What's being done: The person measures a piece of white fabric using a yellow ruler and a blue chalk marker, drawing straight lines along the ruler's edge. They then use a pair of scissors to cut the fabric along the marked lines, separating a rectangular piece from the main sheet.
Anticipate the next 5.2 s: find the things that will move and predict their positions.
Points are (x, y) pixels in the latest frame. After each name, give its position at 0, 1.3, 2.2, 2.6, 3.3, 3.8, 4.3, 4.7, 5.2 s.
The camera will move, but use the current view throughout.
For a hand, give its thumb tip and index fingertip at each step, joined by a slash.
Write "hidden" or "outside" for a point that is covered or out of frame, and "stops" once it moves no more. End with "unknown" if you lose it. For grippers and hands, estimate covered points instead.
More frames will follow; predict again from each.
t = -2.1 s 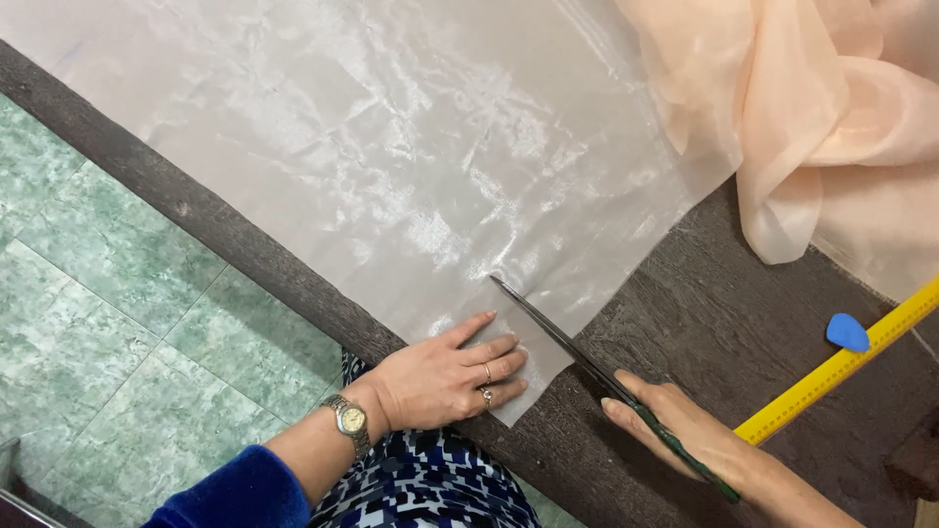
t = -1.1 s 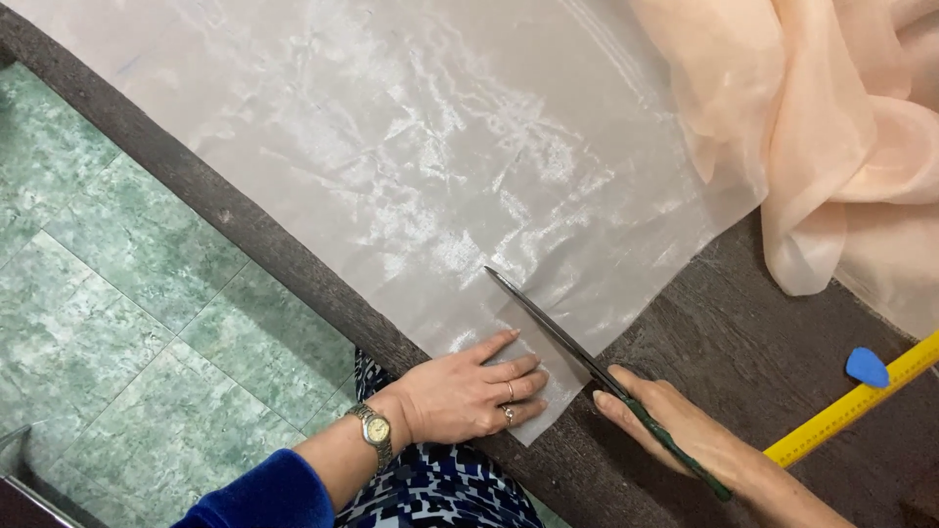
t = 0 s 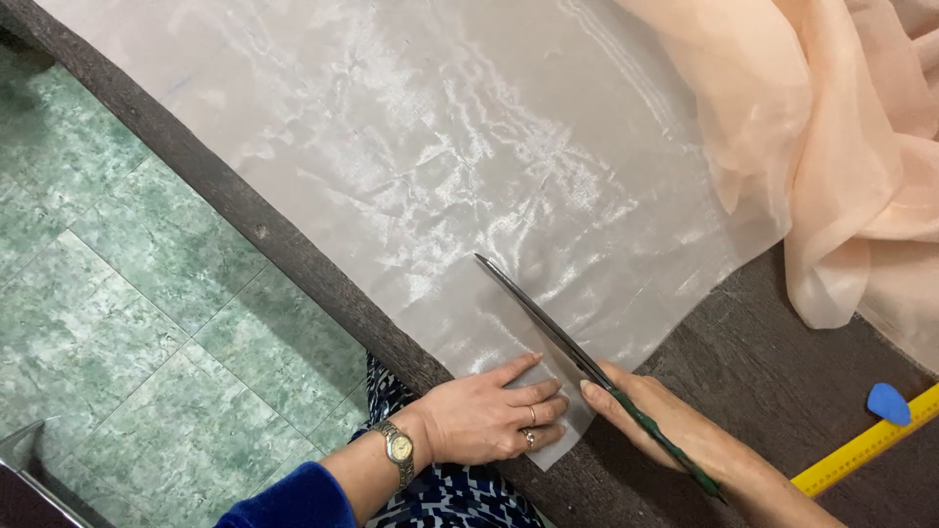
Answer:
large green-handled scissors: (594, 373) (573, 342) (552, 331) (534, 323) (530, 323) (512, 301) (509, 298) (480, 270) (488, 270)
left hand: (532, 436)/(560, 429) (475, 324)/(402, 225) (475, 323)/(400, 225) unknown
right hand: (584, 389)/(565, 385) (559, 358)/(580, 382) (535, 348)/(522, 345) (511, 335)/(506, 336) (514, 339)/(528, 364) (492, 314)/(496, 339) (489, 309)/(486, 333) (457, 281)/(460, 307) (462, 277)/(471, 310)

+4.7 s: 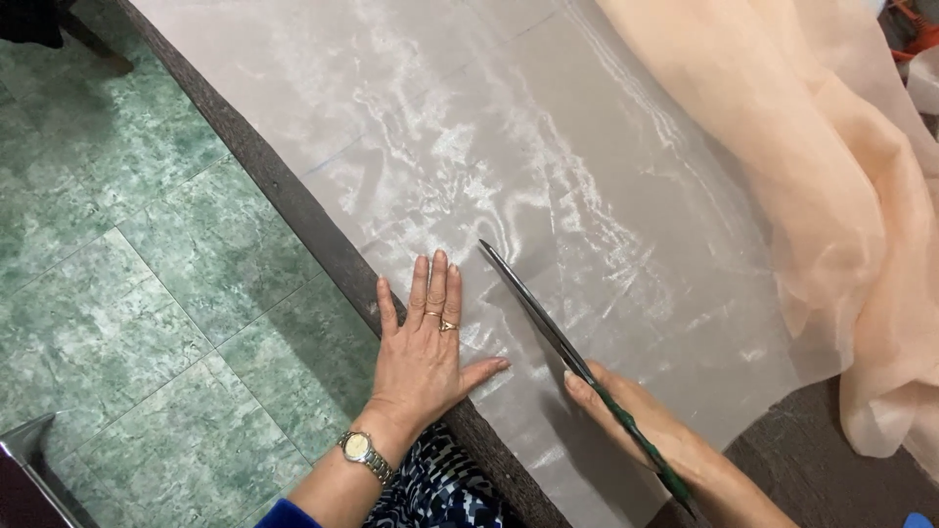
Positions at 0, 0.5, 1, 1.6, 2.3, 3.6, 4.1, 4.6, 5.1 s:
large green-handled scissors: (581, 370) (584, 368) (566, 343) (567, 340) (551, 318) (533, 301) (525, 292) (511, 273) (508, 267)
left hand: (510, 365)/(456, 268) (504, 347)/(452, 253) (474, 305)/(419, 210) (474, 306)/(419, 212) (473, 305)/(416, 210) (471, 308)/(406, 210) (421, 240)/(352, 146) stops
right hand: (563, 380)/(553, 399) (564, 374)/(560, 401) (548, 348)/(531, 365) (549, 345)/(556, 377) (534, 324)/(535, 353) (511, 305)/(507, 325) (504, 296)/(506, 330) (488, 271)/(481, 287) (485, 271)/(510, 308)

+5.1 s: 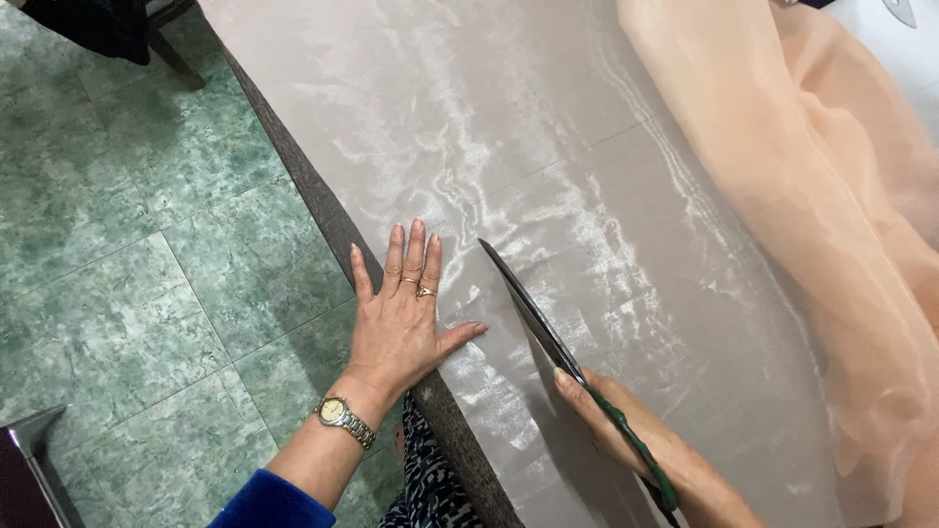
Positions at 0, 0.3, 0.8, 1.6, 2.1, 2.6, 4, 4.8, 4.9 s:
large green-handled scissors: (574, 374) (559, 358) (552, 350) (552, 347) (600, 416) outside outside outside (643, 525)
strip of sheer pale fabric: (518, 439) (518, 439) (518, 439) (518, 439) (518, 439) (518, 439) (503, 429) (466, 346) (469, 345)
left hand: (486, 329)/(439, 235) (485, 327)/(437, 234) (484, 326)/(436, 233) (486, 326)/(436, 233) (486, 328)/(442, 232) (488, 329)/(435, 233) outside (438, 274)/(431, 277) (435, 274)/(427, 279)
right hand: (552, 377)/(570, 415) (539, 361)/(526, 361) (532, 353)/(526, 353) (526, 343)/(551, 382) (590, 437)/(602, 460) outside outside outside (601, 509)/(601, 506)

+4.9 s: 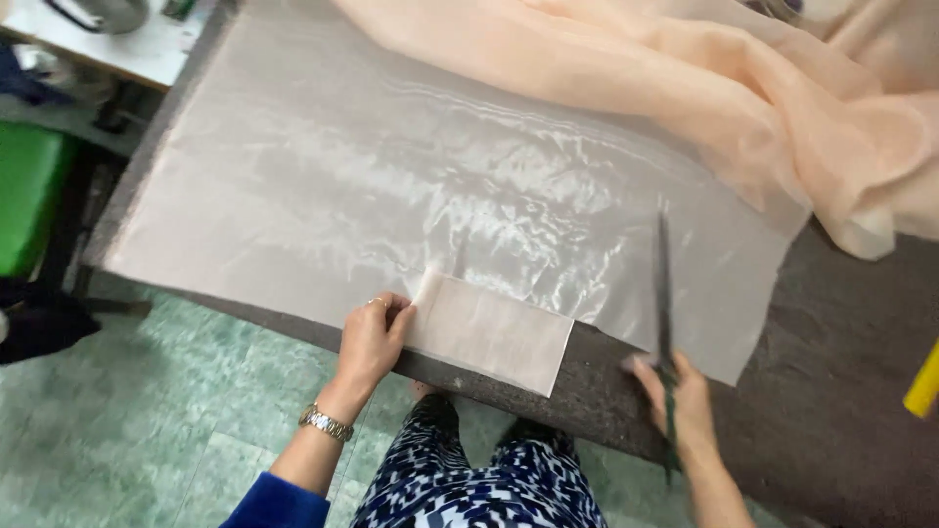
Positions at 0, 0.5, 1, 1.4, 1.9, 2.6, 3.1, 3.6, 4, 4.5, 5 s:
large green-handled scissors: (666, 349) (685, 312) (619, 328) (475, 398) (346, 467) (317, 477) (326, 436) (333, 439) (330, 433) (329, 431) (320, 414)
strip of sheer pale fabric: (477, 330) (469, 326) (509, 333) (480, 323) stops
left hand: (409, 309)/(409, 315) (399, 298)/(391, 298) (508, 354)/(524, 323) (359, 261)/(386, 230) (348, 279)/(389, 237) (330, 292)/(375, 239) stops
right hand: (633, 361)/(635, 358) (650, 315)/(663, 322) (593, 333)/(591, 351) (455, 406)/(456, 427) (351, 471)/(315, 516) (313, 485)/(318, 481) (309, 442)/(298, 444) (305, 446)/(313, 442) (304, 437)/(305, 446) (301, 429)/(345, 434) (274, 434)/(334, 427)

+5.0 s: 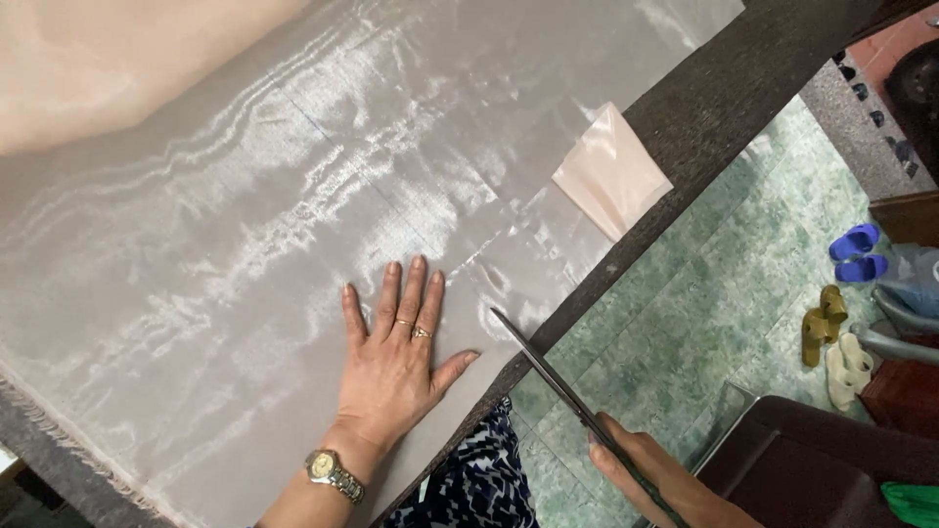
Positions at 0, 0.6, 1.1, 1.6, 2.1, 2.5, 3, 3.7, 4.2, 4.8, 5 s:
large green-handled scissors: (591, 421) (582, 408) (577, 400) (566, 385) (564, 385) (565, 374) (551, 357) (537, 342) (536, 342) (521, 330) (514, 323)
right hand: (614, 476)/(598, 413) (604, 487)/(576, 405) (592, 449)/(577, 387) (591, 443)/(568, 378) (600, 458)/(559, 380) (602, 490)/(568, 389) (554, 375)/(549, 346) (523, 347)/(541, 335) (517, 353)/(517, 329) (499, 337)/(507, 309) (492, 331)/(490, 309)

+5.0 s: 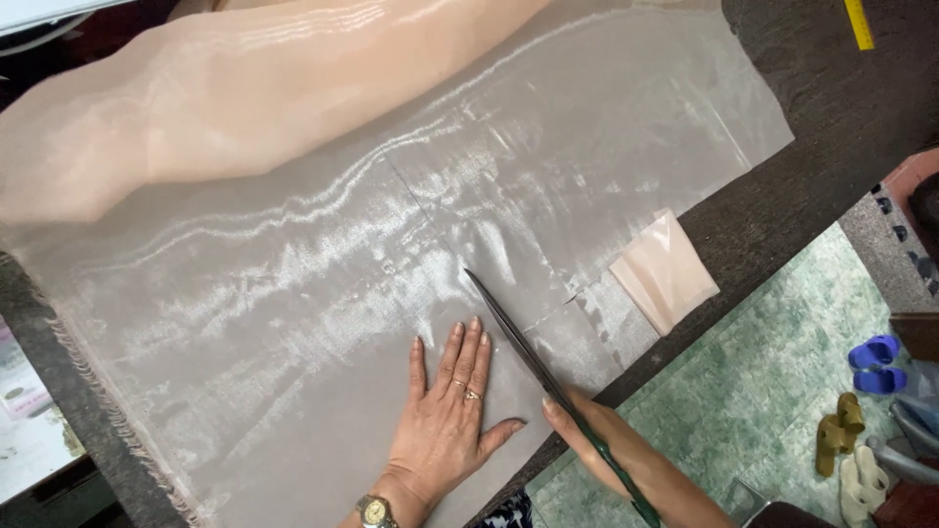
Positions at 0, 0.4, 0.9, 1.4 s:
large green-handled scissors: (559, 393) (554, 390) (608, 414) (803, 286)
left hand: (527, 424)/(489, 336) (526, 425)/(488, 338) (535, 427)/(499, 338) (629, 357)/(612, 308)
right hand: (542, 399)/(533, 374) (535, 392)/(522, 367) (603, 427)/(587, 404) (781, 299)/(801, 318)

